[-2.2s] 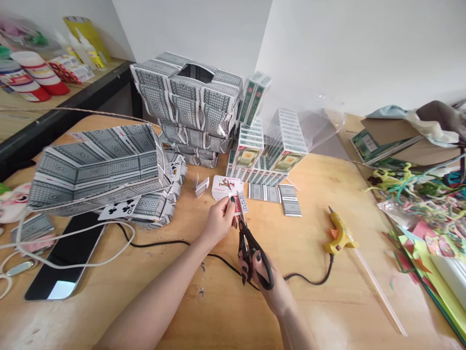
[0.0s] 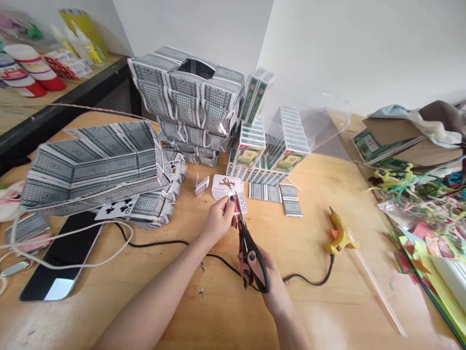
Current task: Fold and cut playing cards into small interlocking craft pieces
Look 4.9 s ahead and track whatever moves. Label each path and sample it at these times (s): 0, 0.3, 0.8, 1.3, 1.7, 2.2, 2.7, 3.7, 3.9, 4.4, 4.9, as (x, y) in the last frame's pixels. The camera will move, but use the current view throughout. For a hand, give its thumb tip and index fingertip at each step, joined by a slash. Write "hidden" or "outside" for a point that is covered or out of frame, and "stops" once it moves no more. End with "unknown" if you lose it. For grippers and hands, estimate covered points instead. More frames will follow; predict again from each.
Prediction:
black-handled scissors: (245, 242) (245, 242) (246, 242) (264, 233) (276, 227) (291, 234) stops
playing card piece with red and yellow print: (236, 205) (236, 205) (236, 206) (237, 208) (240, 210) (237, 213) (236, 213) (233, 208) (228, 201) stops
left hand: (235, 202)/(234, 212) (234, 202)/(234, 212) (235, 202)/(235, 212) (237, 202)/(238, 211) (241, 207)/(243, 199) (234, 203)/(234, 203) (235, 202)/(233, 203) (238, 211)/(231, 207) (234, 203)/(232, 204) (234, 206)/(233, 190) (231, 212)/(232, 192)
right hand: (248, 253)/(246, 263) (247, 253)/(248, 264) (245, 252)/(248, 263) (266, 249)/(271, 249) (291, 237)/(286, 228) (243, 206)/(240, 209) (252, 205)/(247, 207) (266, 201)/(260, 197) (248, 208)/(246, 196) (233, 210)/(235, 195) (232, 211)/(235, 197)

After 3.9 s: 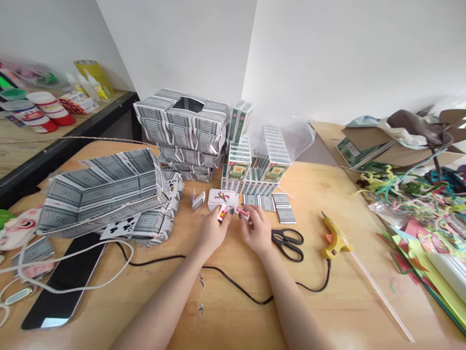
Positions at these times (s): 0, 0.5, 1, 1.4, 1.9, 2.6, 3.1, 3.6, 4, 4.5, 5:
playing card piece with red and yellow print: (224, 213) (226, 210) (225, 213) (226, 210) (228, 209) (231, 211) (233, 210) (234, 211) (235, 212) (234, 221) (229, 221)
left hand: (230, 214)/(228, 215) (229, 217)/(228, 203) (226, 223)/(226, 205) (229, 218)/(231, 205) (228, 209)/(229, 208) (229, 210)/(232, 210) (229, 210)/(233, 209) (230, 210)/(233, 209) (233, 213)/(234, 215) (231, 213)/(233, 207) (227, 213)/(233, 207)
right hand: (243, 219)/(240, 207) (229, 222)/(230, 207) (228, 222)/(230, 209) (230, 220)/(230, 211) (230, 216)/(233, 211) (238, 211)/(236, 206) (238, 212)/(236, 206) (239, 210)/(235, 209) (241, 210)/(236, 209) (239, 212)/(228, 214) (233, 220)/(225, 221)

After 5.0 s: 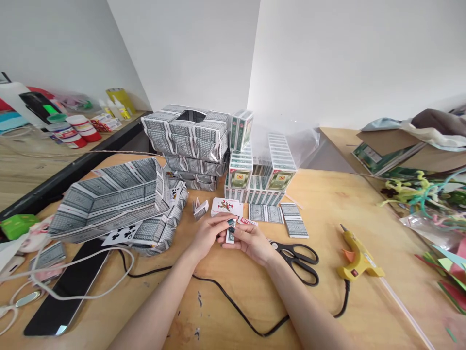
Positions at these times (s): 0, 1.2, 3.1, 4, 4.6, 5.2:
left hand: (230, 223)/(236, 217) (233, 224)/(239, 228) (232, 228)/(235, 233) (234, 228)/(230, 237) (233, 224)/(239, 231) (240, 226)/(242, 223)
right hand: (235, 231)/(226, 232) (238, 228)/(230, 241) (238, 241)/(223, 242) (235, 241)/(226, 241) (231, 234)/(227, 239) (235, 227)/(236, 243)

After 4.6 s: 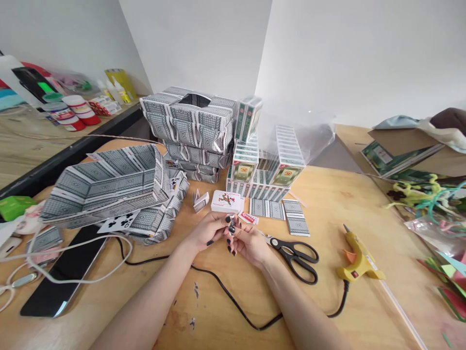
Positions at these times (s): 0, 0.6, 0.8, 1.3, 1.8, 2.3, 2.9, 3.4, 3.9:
left hand: (234, 218)/(239, 226) (240, 220)/(242, 217) (240, 220)/(241, 224) (238, 217)/(235, 230) (239, 218)/(233, 232) (237, 216)/(229, 232) (233, 213)/(235, 224) stops
right hand: (231, 228)/(226, 233) (235, 222)/(235, 237) (235, 221)/(236, 236) (231, 223)/(232, 239) (230, 225)/(231, 240) (230, 225)/(230, 239) (234, 224)/(224, 232) (226, 228)/(224, 244) (239, 219)/(232, 227)

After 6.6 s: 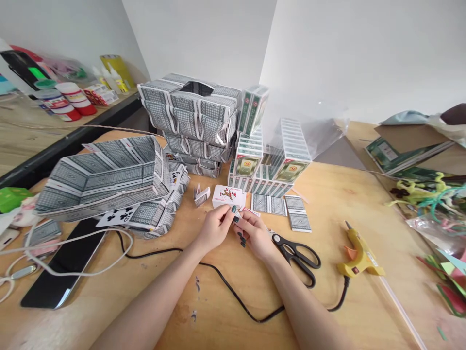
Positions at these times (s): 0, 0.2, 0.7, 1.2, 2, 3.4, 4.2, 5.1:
left hand: (234, 212)/(227, 223) (234, 213)/(227, 224) (230, 209)/(235, 212) (232, 208)/(235, 216) (235, 209)/(231, 222) (236, 210)/(236, 218) (232, 203)/(233, 211) (235, 213)/(234, 209)
right hand: (237, 218)/(236, 225) (236, 219)/(236, 225) (242, 214)/(242, 211) (239, 218)/(234, 220) (235, 220)/(228, 226) (231, 222)/(228, 231) (241, 216)/(229, 222) (298, 268)/(296, 251)

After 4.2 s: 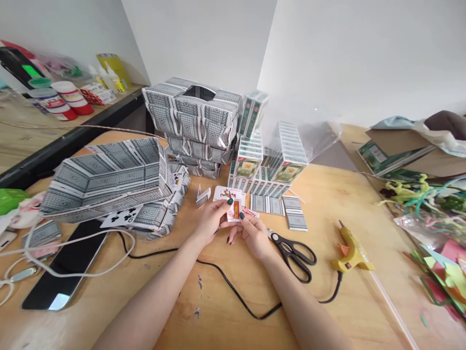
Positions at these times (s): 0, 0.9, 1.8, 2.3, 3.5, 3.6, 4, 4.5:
black-handled scissors: (285, 248) (281, 245) (277, 269) (255, 273) (248, 264) (248, 264) (247, 263) (247, 260)
playing card piece with red and yellow print: (235, 210) (232, 210) (233, 209) (235, 209) (241, 221) stops
left hand: (234, 204)/(234, 211) (236, 213)/(234, 210) (232, 210)/(227, 218) (229, 211)/(226, 219) (236, 219)/(232, 227) (235, 219)/(231, 227) (235, 218)/(231, 228) (239, 220)/(238, 230)
right hand: (242, 216)/(230, 222) (296, 265)/(293, 249) (280, 281)/(283, 288) (264, 297)/(250, 305) (253, 276)/(241, 290) (254, 277)/(239, 289) (253, 278)/(238, 288) (254, 275)/(241, 284)

